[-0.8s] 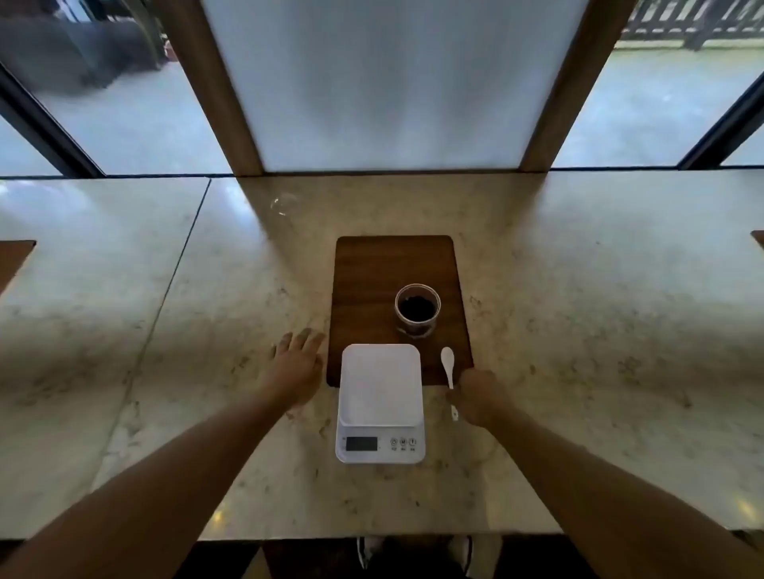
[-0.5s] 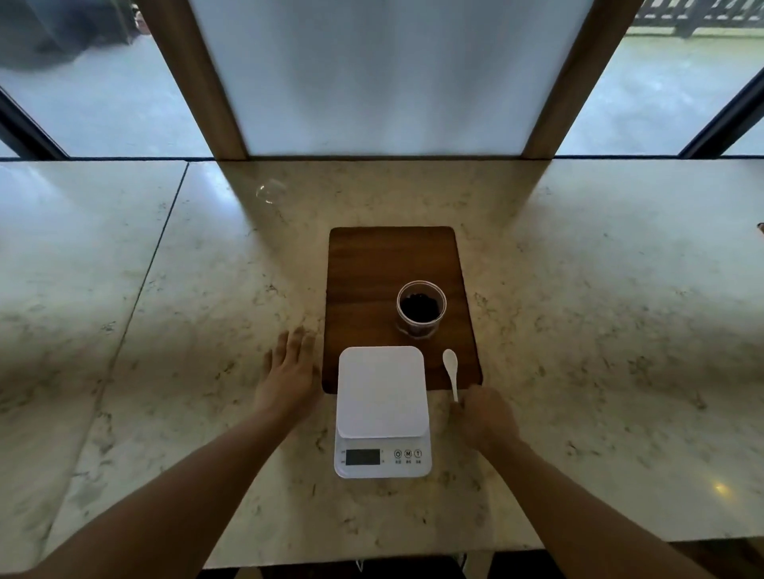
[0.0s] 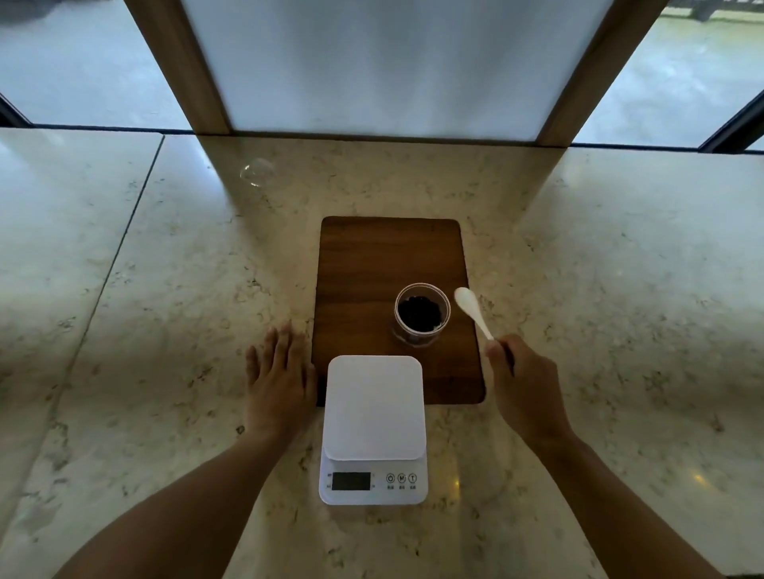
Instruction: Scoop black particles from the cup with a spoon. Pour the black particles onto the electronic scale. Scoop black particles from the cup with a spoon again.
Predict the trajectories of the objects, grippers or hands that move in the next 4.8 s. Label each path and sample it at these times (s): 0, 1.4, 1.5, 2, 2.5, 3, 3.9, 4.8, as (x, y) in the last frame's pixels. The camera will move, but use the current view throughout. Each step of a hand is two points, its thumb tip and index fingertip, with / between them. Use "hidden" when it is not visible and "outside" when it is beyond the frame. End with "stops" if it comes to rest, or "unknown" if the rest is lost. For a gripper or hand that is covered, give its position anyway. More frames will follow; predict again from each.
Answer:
white plastic spoon: (480, 321) (438, 319) (438, 319) (437, 315) (443, 317) (417, 389) (419, 364) (431, 317)
spoonful of black coffee beans: hidden hidden (412, 318) (410, 314) (414, 312) (388, 386) (374, 403) (374, 403)
right hand: (493, 342)/(487, 357) (450, 306)/(456, 332) (452, 306)/(455, 332) (456, 305)/(457, 331) (469, 308)/(468, 335) (438, 376)/(440, 405) (445, 368)/(440, 370) (445, 302)/(455, 323)

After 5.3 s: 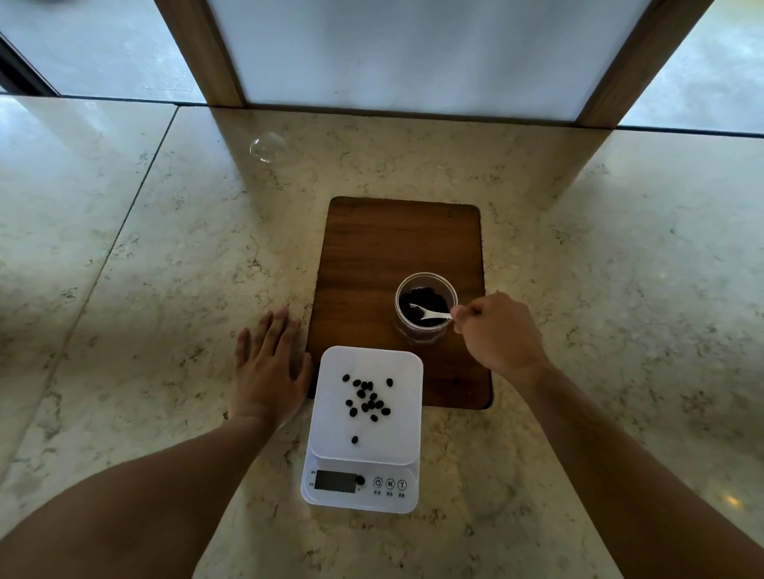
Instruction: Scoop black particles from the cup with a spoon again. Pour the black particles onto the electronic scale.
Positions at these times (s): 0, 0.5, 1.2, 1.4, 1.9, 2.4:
white plastic spoon: (437, 315) (443, 312) (412, 381) (409, 390) (414, 380) (468, 392)
spoonful of black coffee beans: hidden (414, 306) (382, 374) (380, 382) (374, 392) (374, 392)
right hand: (456, 302)/(459, 330) (465, 303)/(461, 335) (438, 371)/(437, 402) (434, 385)/(431, 409) (440, 389)/(434, 388) (488, 417)/(475, 434)

